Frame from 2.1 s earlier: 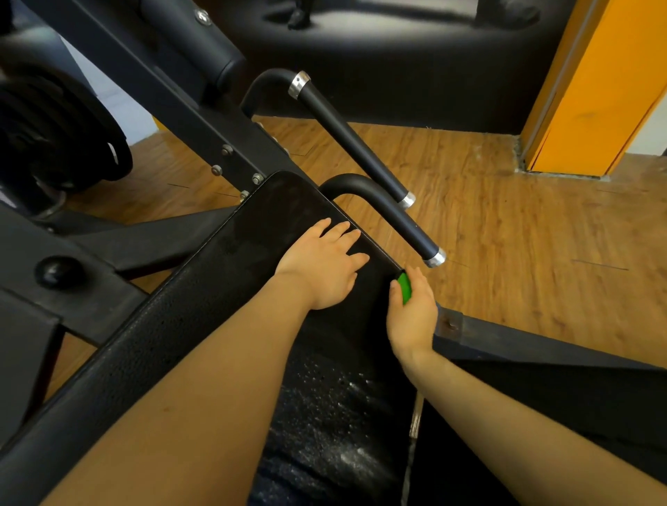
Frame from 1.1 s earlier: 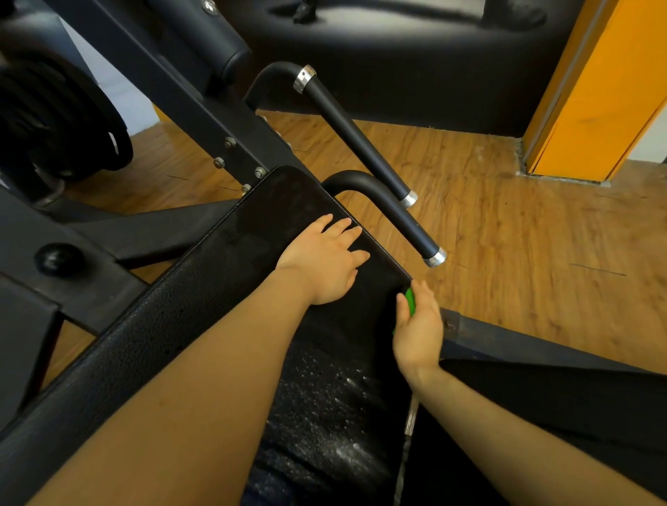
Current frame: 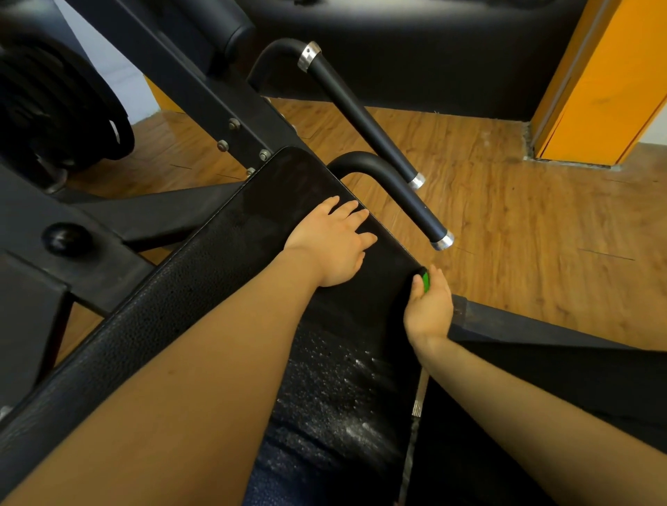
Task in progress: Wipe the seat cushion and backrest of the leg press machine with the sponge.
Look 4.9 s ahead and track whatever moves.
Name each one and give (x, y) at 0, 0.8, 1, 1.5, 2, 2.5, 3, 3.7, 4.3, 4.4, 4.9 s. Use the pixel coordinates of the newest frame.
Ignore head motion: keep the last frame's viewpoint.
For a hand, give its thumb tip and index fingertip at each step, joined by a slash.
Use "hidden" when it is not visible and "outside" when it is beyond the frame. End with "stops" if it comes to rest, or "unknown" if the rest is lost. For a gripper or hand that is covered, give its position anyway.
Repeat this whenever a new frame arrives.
green sponge: (426, 282) (411, 320) (412, 324) (332, 314) (306, 309) (352, 337) (314, 303) (342, 317) (383, 351) (382, 351) (321, 324)
left hand: (368, 246)/(379, 224) (368, 246)/(379, 224) (366, 248)/(378, 226) (294, 252)/(310, 219) (276, 258)/(294, 224) stops
right hand: (417, 278)/(432, 264) (405, 310)/(419, 299) (403, 314)/(417, 302) (322, 300)/(342, 267) (293, 304)/(309, 269) (341, 333)/(356, 301) (304, 302)/(318, 267) (334, 317)/(349, 285) (373, 352)/(384, 323) (374, 351)/(386, 323) (308, 321)/(319, 284)

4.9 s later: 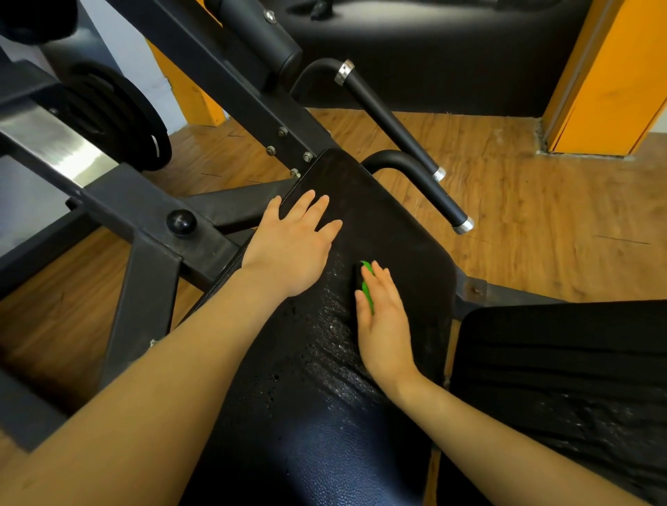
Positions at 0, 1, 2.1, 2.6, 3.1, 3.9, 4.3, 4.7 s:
green sponge: (367, 290) (424, 310) (422, 326) (423, 309) (414, 311) (397, 316) (344, 260) (347, 277)
left hand: (330, 237)/(341, 209) (331, 237)/(341, 210) (331, 237)/(342, 209) (331, 238)/(342, 210) (331, 238)/(341, 210) (330, 238)/(342, 213) (295, 239)/(312, 211) (330, 264)/(345, 239)
right hand: (356, 287)/(363, 259) (419, 308)/(425, 289) (416, 323)/(422, 301) (418, 307)/(422, 281) (417, 327)/(421, 304) (390, 315)/(398, 287) (339, 245)/(355, 217) (352, 276)/(384, 228)

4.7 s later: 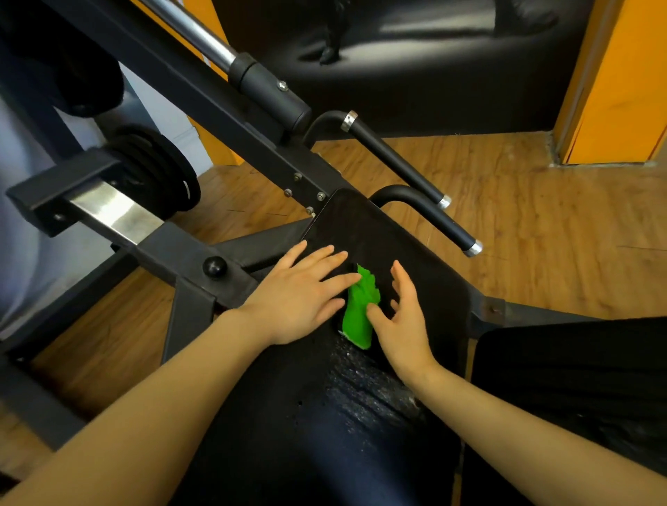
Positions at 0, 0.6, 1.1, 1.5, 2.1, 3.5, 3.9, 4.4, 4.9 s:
green sponge: (360, 308) (371, 311) (364, 303) (368, 312) (325, 285) (353, 295) (350, 292) (350, 282) (370, 238)
left hand: (343, 297)/(356, 272) (378, 320)/(391, 281) (379, 327)/(384, 296) (385, 300)/(388, 275) (332, 276)/(345, 250) (363, 315)/(367, 290) (364, 318)/(366, 288) (353, 302)/(360, 283) (378, 250)/(378, 236)
right hand: (365, 306)/(392, 259) (394, 322)/(398, 293) (395, 324)/(398, 296) (395, 324)/(397, 296) (396, 324)/(398, 296) (396, 324)/(399, 296) (397, 325)/(399, 297) (421, 316)/(425, 284) (513, 268)/(519, 220)

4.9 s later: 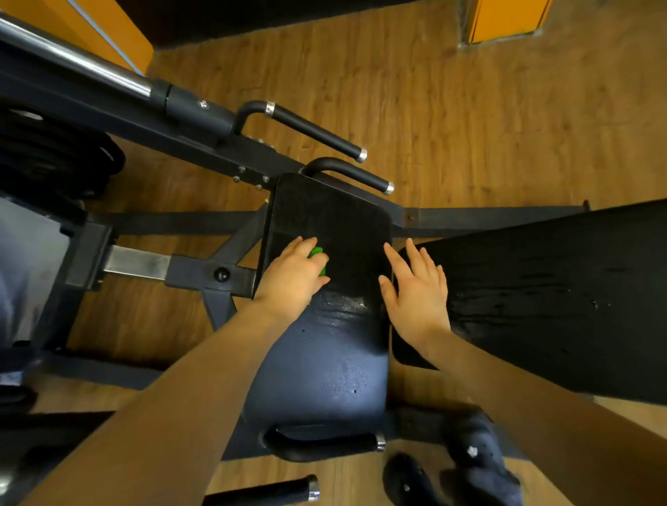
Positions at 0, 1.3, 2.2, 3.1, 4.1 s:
green sponge: (318, 259) (330, 303) (372, 290) (353, 286) (343, 285)
left hand: (324, 269)/(321, 250) (334, 313)/(334, 290) (381, 303)/(378, 284) (354, 297)/(355, 279) (344, 292)/(344, 273)
right hand: (384, 272)/(388, 238) (402, 328)/(403, 300) (399, 322)/(403, 294) stops

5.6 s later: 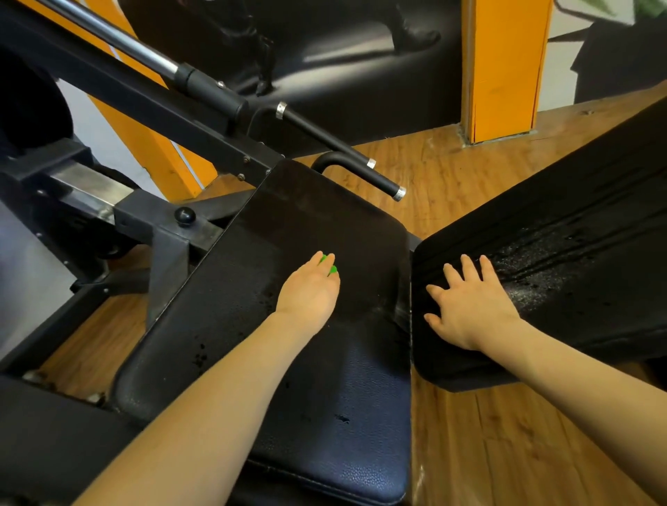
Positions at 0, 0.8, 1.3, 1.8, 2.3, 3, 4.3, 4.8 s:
green sponge: (330, 267) (299, 252) (294, 244) (248, 235) (256, 224) (246, 239) (262, 255) (275, 266)
left hand: (325, 283)/(336, 258) (304, 259)/(307, 241) (291, 254)/(300, 234) (247, 247)/(254, 229) (265, 235)/(267, 218) (254, 251)/(251, 226) (270, 264)/(272, 237) (282, 276)/(283, 249)

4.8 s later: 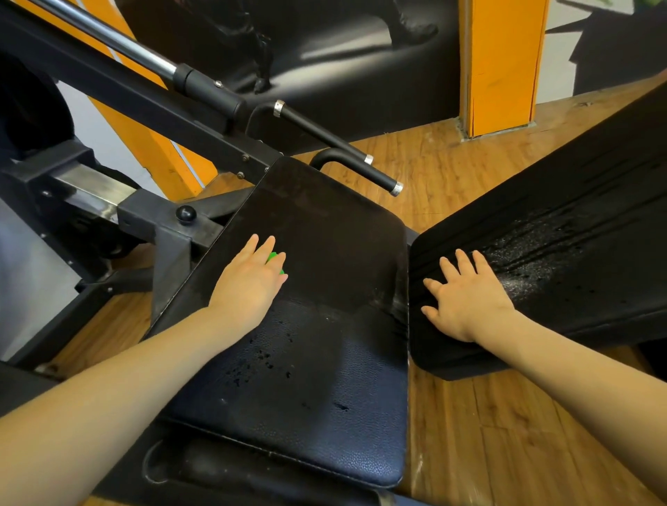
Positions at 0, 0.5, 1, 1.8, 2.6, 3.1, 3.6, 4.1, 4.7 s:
green sponge: (274, 261) (281, 276) (297, 261) (304, 280) (312, 295) (327, 264) (321, 303) (337, 274) (340, 301)
left hand: (282, 271)/(282, 244) (287, 289)/(295, 256) (299, 276)/(307, 248) (315, 292)/(316, 262) (321, 310)/(327, 279) (337, 275)/(334, 250) (330, 317)/(337, 286) (345, 287)/(346, 263) (355, 315)/(351, 285)

